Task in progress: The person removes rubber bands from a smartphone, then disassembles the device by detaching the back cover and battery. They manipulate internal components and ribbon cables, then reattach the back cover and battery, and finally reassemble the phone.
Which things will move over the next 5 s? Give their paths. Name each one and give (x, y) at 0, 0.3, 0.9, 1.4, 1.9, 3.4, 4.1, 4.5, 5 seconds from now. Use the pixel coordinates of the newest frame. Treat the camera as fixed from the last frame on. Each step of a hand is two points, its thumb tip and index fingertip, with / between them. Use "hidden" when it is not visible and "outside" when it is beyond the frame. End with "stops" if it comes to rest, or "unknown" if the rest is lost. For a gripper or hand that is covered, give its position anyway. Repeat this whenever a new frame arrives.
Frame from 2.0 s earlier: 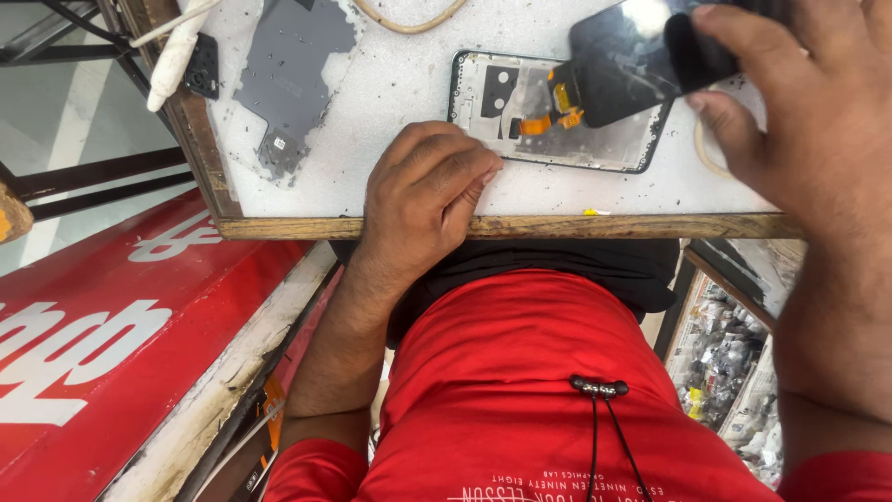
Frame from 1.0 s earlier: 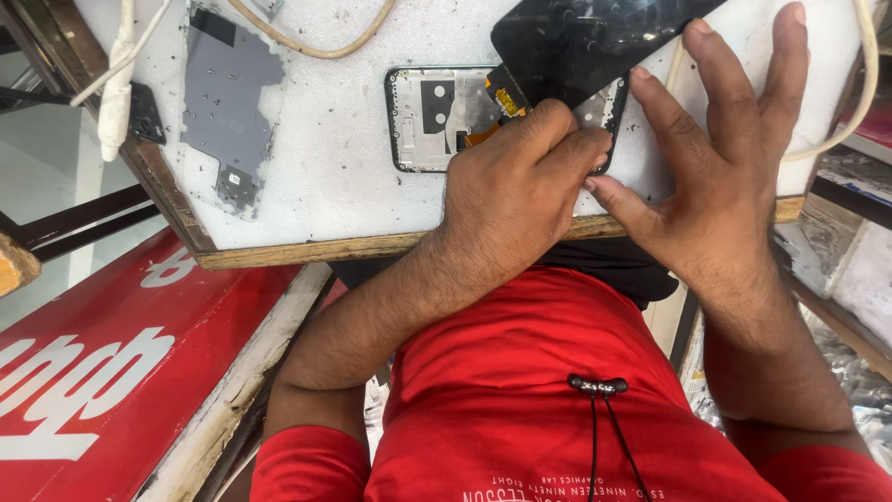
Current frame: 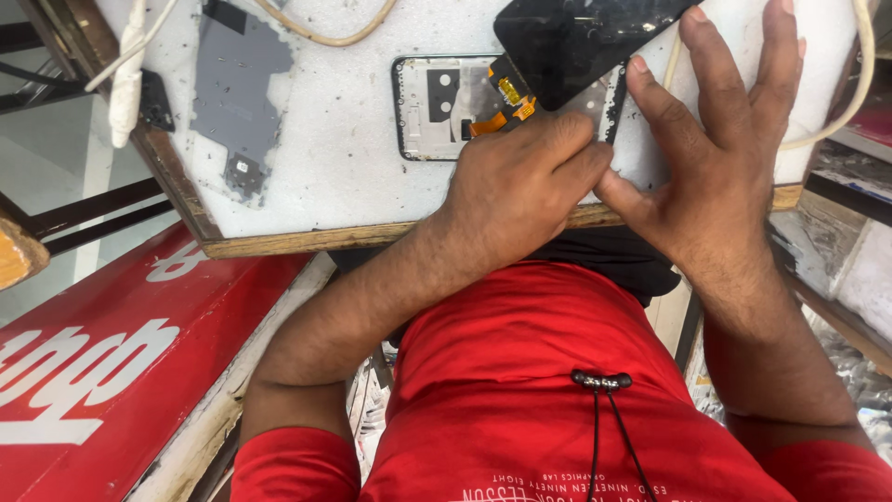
open phone chassis: (506, 109) (512, 108) (518, 103) (513, 103) (518, 101) (520, 96) (509, 103) stops
phone display with orange ribbon cable: (610, 25) (610, 25) (610, 25) (610, 25) (610, 25) (610, 25) (610, 25) outside (509, 142)
left hand: (592, 168)/(601, 144) (601, 163)/(610, 136) (600, 173)/(600, 159) (560, 163)/(553, 148) (493, 156)/(500, 141) (412, 182)/(415, 177) (388, 175)/(386, 169) (377, 185)/(369, 178) (546, 262)/(548, 245)
right hand: (601, 171)/(636, 84) (599, 173)/(632, 85) (601, 171)/(626, 83) (607, 177)/(624, 88) (606, 176)/(634, 100) (489, 160)/(498, 148) (631, 148)/(611, 109) (684, 31)/outside (567, 202)/(503, 92)

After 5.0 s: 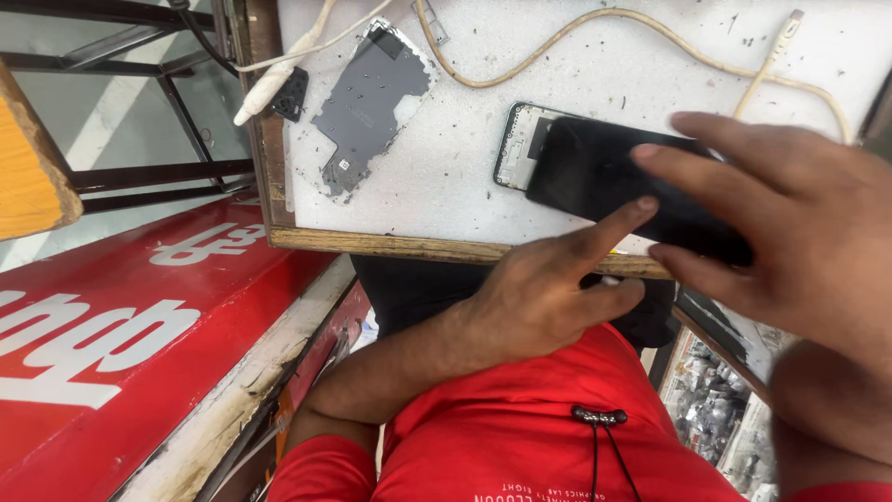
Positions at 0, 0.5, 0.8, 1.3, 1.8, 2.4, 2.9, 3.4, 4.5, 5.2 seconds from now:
open phone chassis: (571, 160) (571, 160) (571, 160) (571, 160) (577, 162) (577, 160) (577, 160) (580, 164) (587, 158) (591, 154)
phone display with orange ribbon cable: (648, 188) (450, 112) (419, 127) (428, 111) stops
left hand: (631, 296)/(642, 280) (447, 168)/(449, 151) (369, 168)/(373, 160) (630, 185)/(630, 171) (677, 165)/(678, 146) (686, 153)/(671, 141) (649, 156)/(644, 141) (678, 168)/(674, 151) (680, 154)/(674, 142) (667, 139)/(666, 130)
right hand: (664, 247)/(650, 150) (830, 149)/(831, 61) (735, 176)/(763, 138) (629, 235)/(697, 148) (625, 231)/(683, 150) (620, 227)/(684, 149) (619, 231)/(687, 146) (627, 218)/(681, 151) (622, 221)/(683, 146) (634, 220)/(698, 132)

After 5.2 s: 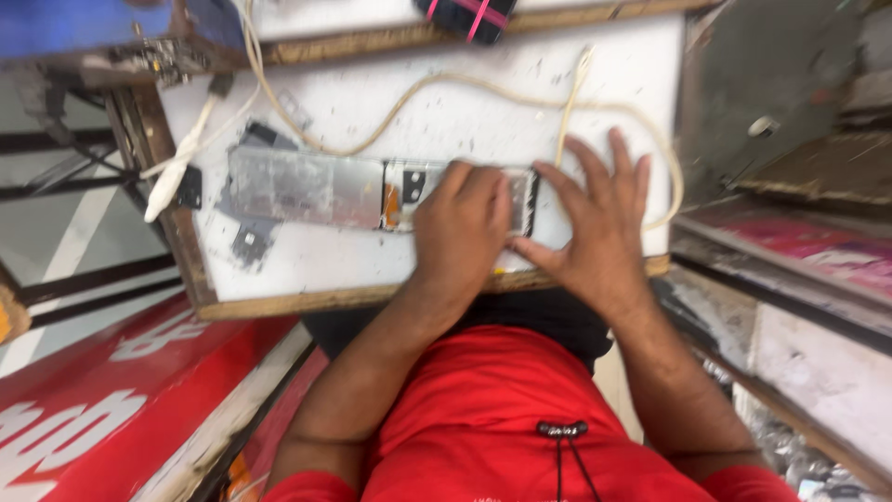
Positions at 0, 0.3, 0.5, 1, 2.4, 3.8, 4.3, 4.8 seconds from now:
open phone chassis: (460, 198) (466, 190) (463, 194) (446, 211) (446, 210) (452, 209) (452, 209) (462, 206)
phone display with orange ribbon cable: (307, 188) (307, 188) (307, 188) (307, 188) (307, 188) (310, 203) (481, 186) (534, 209)
left hand: (504, 179)/(501, 172) (393, 210)/(385, 200) (377, 233)/(371, 222) (436, 195)/(423, 184) (430, 190)/(418, 181) (264, 274)/(258, 268) (294, 265)/(286, 256) (402, 186)/(390, 174)
right hand: (515, 247)/(539, 166) (515, 244)/(527, 169) (525, 234)/(553, 167) (483, 259)/(503, 176) (474, 259)/(498, 177) (331, 247)/(286, 194) (437, 254)/(459, 130) (668, 192)/(651, 163)

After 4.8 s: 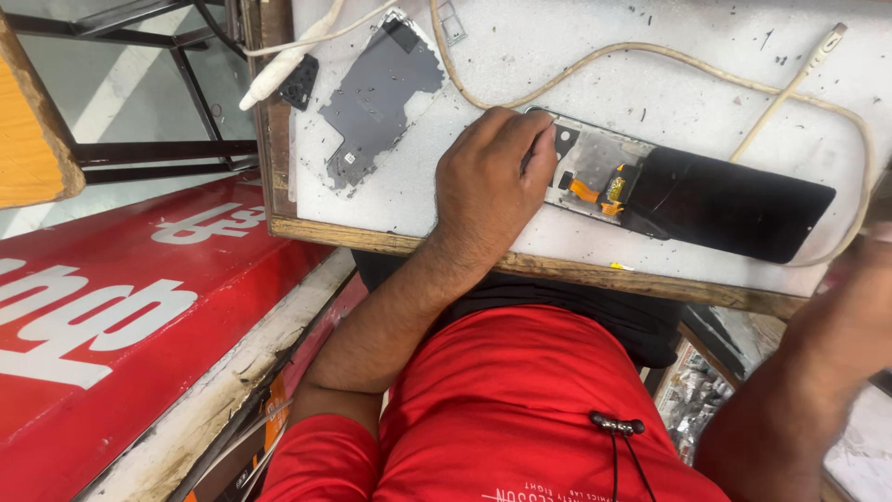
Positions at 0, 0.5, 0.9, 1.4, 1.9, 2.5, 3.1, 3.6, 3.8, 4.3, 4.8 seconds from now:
open phone chassis: (609, 176) (605, 171) (602, 168) (605, 168) (604, 172) (603, 172) (601, 172) (597, 170) (593, 159) (597, 164) (601, 163)
thin metal scraping tool: hidden hidden hidden hidden hidden hidden hidden (477, 171) (475, 166) (479, 164) (465, 156)
left hand: (547, 135)/(541, 117) (548, 133)/(541, 114) (543, 127)/(539, 114) (549, 128)/(542, 117) (548, 132)/(540, 121) (541, 129)/(535, 119) (529, 125)/(524, 114) (489, 166)/(482, 156) (485, 164)/(481, 155) (490, 160)/(486, 150) (472, 157)/(469, 151)
right hand: (876, 225)/(854, 185) (539, 211)/(579, 125) (542, 208)/(581, 126) (542, 207)/(579, 125) (543, 210)/(579, 127) (543, 211)/(580, 127) (540, 214)/(578, 128) (548, 120)/(553, 101) (550, 121)/(550, 104) (550, 95)/(562, 90) (531, 103)/(544, 90)

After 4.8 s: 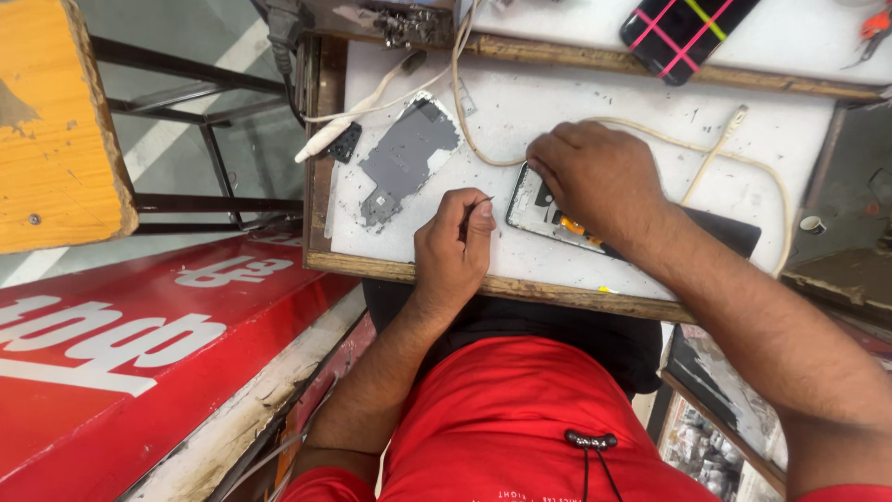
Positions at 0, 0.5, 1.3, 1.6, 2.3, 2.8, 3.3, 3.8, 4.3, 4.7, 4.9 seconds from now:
open phone chassis: (588, 212) (582, 213) (579, 222) (581, 221) (585, 222) (584, 218) (581, 217) (579, 226) (682, 122) (549, 230) (556, 219)
phone display with orange ribbon cable: (680, 240) (680, 240) (680, 240) (680, 240) (680, 240) (680, 240) (680, 240) (681, 256) (615, 231) (447, 216) (457, 193)
left hand: (486, 205)/(482, 201) (514, 285)/(518, 275) (491, 234)/(499, 219) (495, 238)/(510, 224) (493, 233)/(510, 219) (499, 227)/(514, 218) (507, 224)/(513, 216) (481, 271)/(486, 265) (626, 248)/(631, 234) (483, 232)/(490, 227) (492, 212)/(498, 207)
right hand: (532, 165)/(541, 156) (541, 306)/(548, 273) (563, 269)/(574, 220) (563, 266)/(577, 216) (564, 268)/(580, 222) (567, 264)/(580, 218) (565, 261)/(578, 213) (544, 253)/(559, 175) (683, 99)/(681, 65) (640, 245)/(636, 196) (634, 242)/(629, 203)

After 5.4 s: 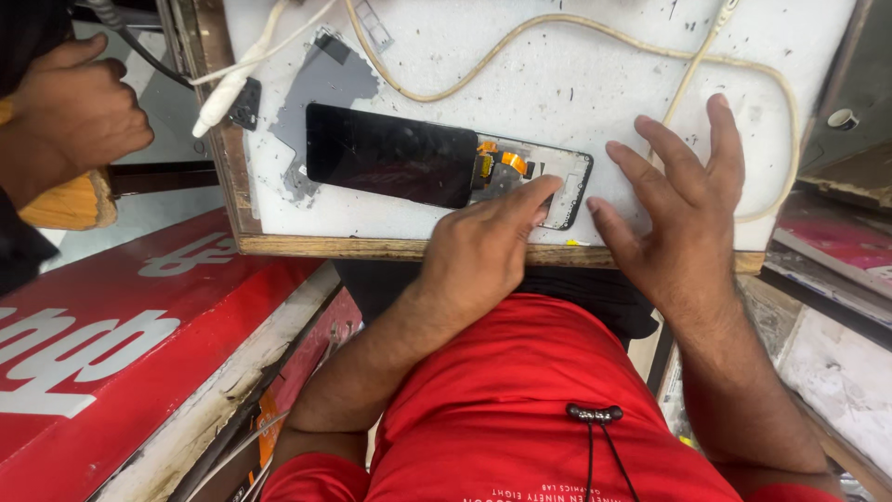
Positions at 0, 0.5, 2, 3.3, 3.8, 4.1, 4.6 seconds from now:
open phone chassis: (499, 179) (500, 174) (522, 170) (535, 186) (550, 203) (576, 291) (576, 291)
left hand: (535, 217)/(550, 182) (573, 186)/(574, 169) (577, 168)/(574, 155) (582, 165)/(583, 153) (575, 188)/(579, 180) (545, 233)/(550, 231) (541, 254)/(537, 249)
right hand: (596, 203)/(612, 151) (572, 233)/(595, 161) (556, 237)/(593, 164) (563, 241)/(592, 164) (583, 205)/(613, 130) (598, 162)/(601, 142) (624, 169)/(627, 165)

